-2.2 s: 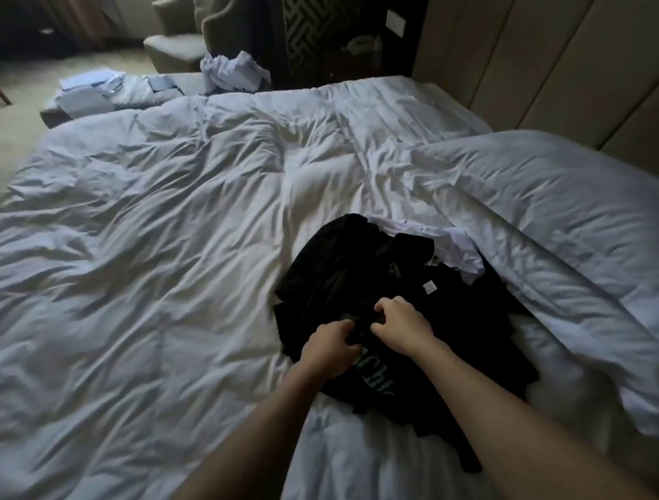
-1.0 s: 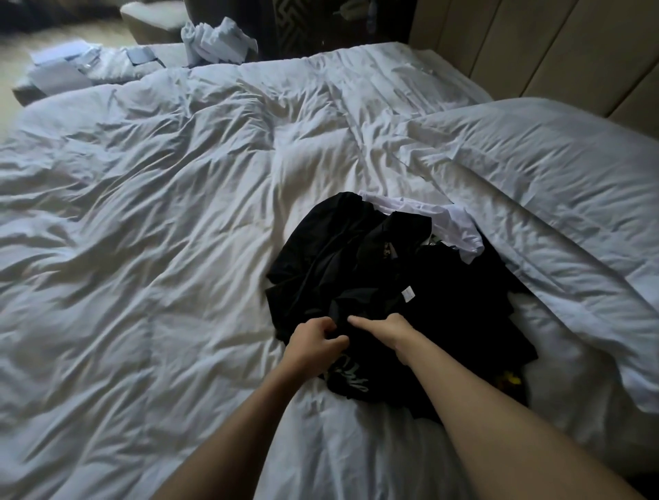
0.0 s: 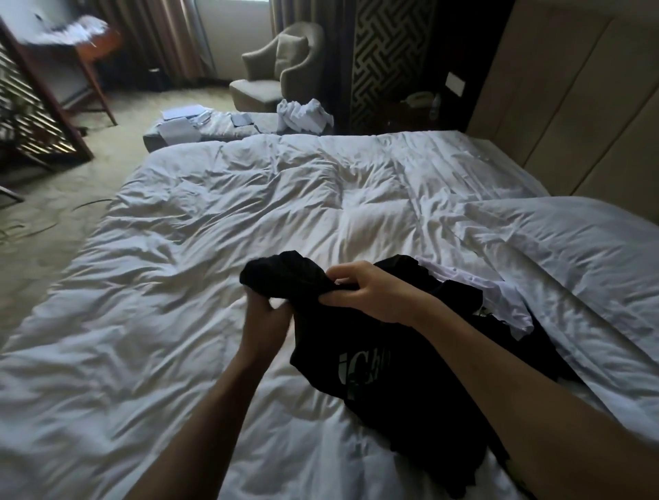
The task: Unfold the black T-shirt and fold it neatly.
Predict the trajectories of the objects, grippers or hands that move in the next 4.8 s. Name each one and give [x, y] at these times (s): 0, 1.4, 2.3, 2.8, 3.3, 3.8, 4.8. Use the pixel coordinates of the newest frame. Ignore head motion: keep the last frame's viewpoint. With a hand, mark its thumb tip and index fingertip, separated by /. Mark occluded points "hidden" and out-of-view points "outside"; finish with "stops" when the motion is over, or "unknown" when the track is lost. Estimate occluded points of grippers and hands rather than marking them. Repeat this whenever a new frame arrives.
black T-shirt with green lettering: [371, 371] [8, 384] outside outside outside outside outside
left hand: [302, 298]/[284, 272] outside outside outside outside outside outside
right hand: [322, 295]/[319, 296] [119, 299]/[135, 280] [28, 277]/[31, 247] [39, 251]/[12, 253] [3, 185]/outside outside [66, 351]/[61, 359]

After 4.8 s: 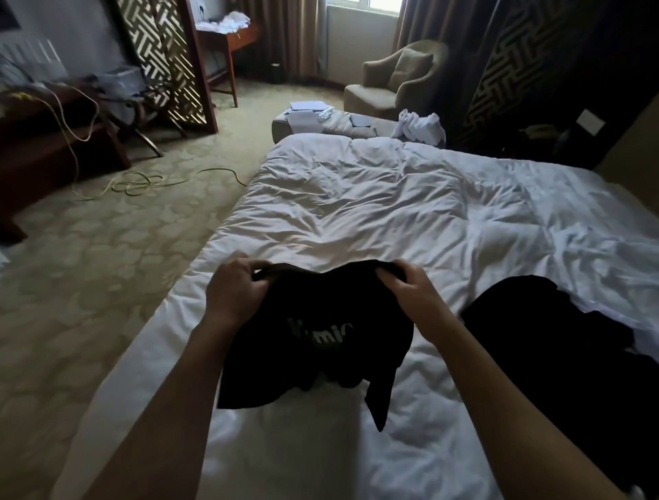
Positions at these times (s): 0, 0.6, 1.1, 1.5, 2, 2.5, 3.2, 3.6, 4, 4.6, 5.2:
black T-shirt with green lettering: [317, 330] [319, 308] [313, 312] [310, 321] [334, 358] [354, 473] [339, 390] [337, 379] [342, 388] [336, 392] [330, 393]
left hand: [281, 272]/[279, 264] [320, 217]/[327, 218] [319, 219]/[335, 202] [336, 200]/[355, 189] [283, 270]/[313, 258] [273, 287]/[325, 284] [291, 289]/[296, 283] [303, 289]/[305, 288] [306, 324]/[296, 318] [300, 333]/[281, 328] [283, 319]/[286, 326]
right hand: [379, 270]/[371, 275] [330, 243]/[326, 245] [338, 221]/[338, 156] [341, 229]/[334, 223] [366, 220]/[383, 223] [519, 249]/[503, 255] [372, 296]/[379, 303] [364, 296]/[370, 300] [373, 322]/[376, 324] [354, 320]/[367, 314] [310, 332]/[315, 333]

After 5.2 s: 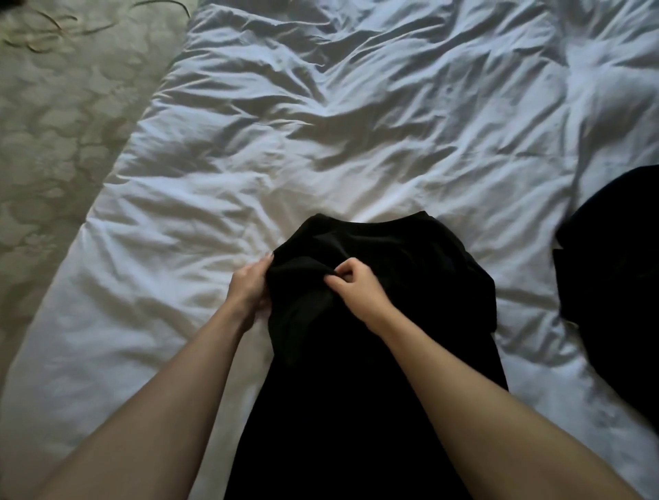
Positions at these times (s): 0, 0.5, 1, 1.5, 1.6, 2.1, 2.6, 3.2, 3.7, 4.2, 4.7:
black T-shirt with green lettering: [360, 371] [362, 352] [363, 356] [376, 368] [375, 369] [376, 366] [408, 355] [435, 360] [392, 375] [393, 365] [394, 371]
left hand: [276, 255]/[281, 267] [258, 226]/[263, 253] [290, 258]/[287, 248] [348, 353]/[328, 335] [344, 360]/[327, 339] [344, 366]/[331, 352] [480, 247]/[476, 237] [533, 238]/[496, 268] [402, 312]/[390, 302] [454, 263]/[447, 279] [453, 265]/[439, 255]
right hand: [322, 278]/[330, 278] [334, 258]/[340, 257] [360, 268]/[366, 259] [352, 295]/[369, 292] [353, 295]/[364, 300] [361, 281]/[368, 287] [467, 291]/[470, 301] [476, 303]/[471, 282] [448, 328]/[468, 316] [473, 311]/[470, 314] [485, 313]/[484, 327]

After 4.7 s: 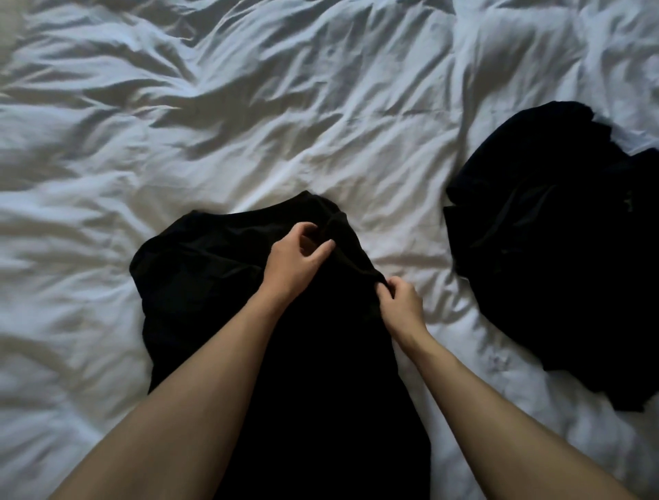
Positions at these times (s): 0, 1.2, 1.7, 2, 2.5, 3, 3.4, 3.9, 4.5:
black T-shirt with green lettering: [286, 361] [273, 351] [275, 353] [277, 358] [273, 351] [268, 314] [263, 311] [253, 381] [255, 486]
left hand: [333, 242]/[322, 232] [168, 259]/[149, 244] [257, 314]/[230, 280] [264, 319]/[250, 286] [192, 250]/[157, 218] [170, 193]/[179, 189] [181, 174]/[190, 165] [163, 249]/[162, 247] outside
right hand: [379, 284]/[380, 298] [317, 236]/[334, 203] [282, 292]/[282, 258] [296, 278]/[308, 242] [318, 238]/[342, 199] [329, 180]/[334, 176] [331, 175]/[330, 177] [345, 235]/[347, 235] [375, 495]/[364, 469]

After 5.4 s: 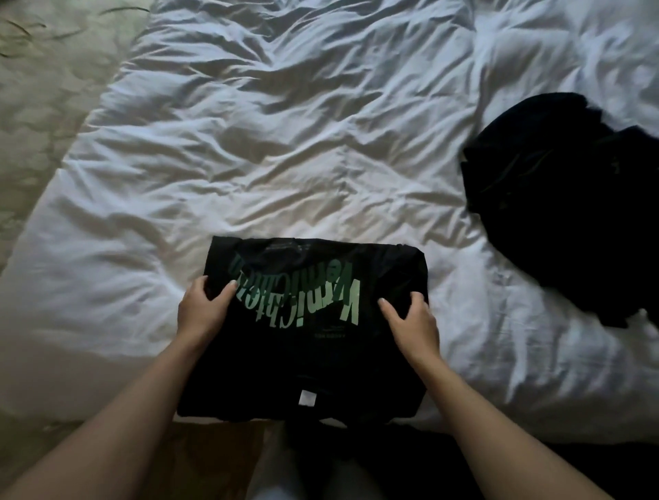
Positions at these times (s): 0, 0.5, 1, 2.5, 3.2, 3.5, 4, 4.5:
black T-shirt with green lettering: [309, 330] [309, 329] [310, 332] [309, 329] [312, 328] [316, 298] [312, 296] [320, 298]
left hand: [233, 280]/[217, 281] [214, 265]/[218, 270] [225, 307]/[228, 319] [199, 236]/[200, 241] [218, 254]/[216, 261] [220, 230]/[216, 234] [270, 220]/[249, 200] [320, 224]/[317, 223]
right hand: [384, 299]/[409, 296] [424, 284]/[421, 296] [397, 324]/[413, 327] [424, 250]/[424, 256] [414, 273]/[420, 288] [409, 234]/[421, 244] [407, 315]/[425, 344] [325, 336]/[329, 367]

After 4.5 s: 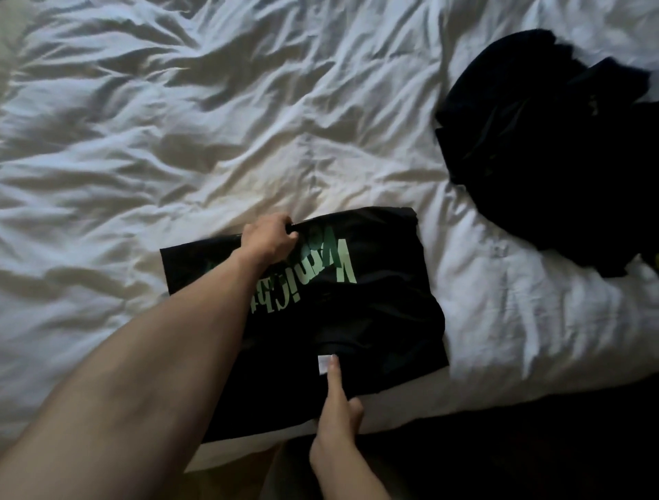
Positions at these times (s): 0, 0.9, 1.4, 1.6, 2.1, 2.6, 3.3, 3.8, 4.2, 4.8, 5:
black T-shirt with green lettering: [314, 314] [307, 315] [307, 303] [292, 285] [240, 142] [283, 291] [282, 287] [278, 294] [284, 307] [283, 322] [279, 331]
left hand: [297, 231]/[293, 230] [292, 227]/[286, 233] [278, 204]/[276, 214] [251, 165]/[247, 180] [55, 49]/[57, 47] [211, 387]/[217, 391] [210, 299]/[195, 301] [196, 329]/[207, 327] [188, 318]/[216, 307] [160, 333]/[153, 309] [145, 361]/[135, 333]
right hand: [329, 357]/[338, 383] [310, 336]/[315, 347] [332, 320]/[339, 333] [346, 287]/[358, 298] [350, 99]/[349, 95] [356, 339]/[355, 331] [349, 273]/[350, 280] [372, 261]/[354, 255] [358, 283]/[348, 287] [382, 273]/[365, 250] [405, 269]/[398, 248]

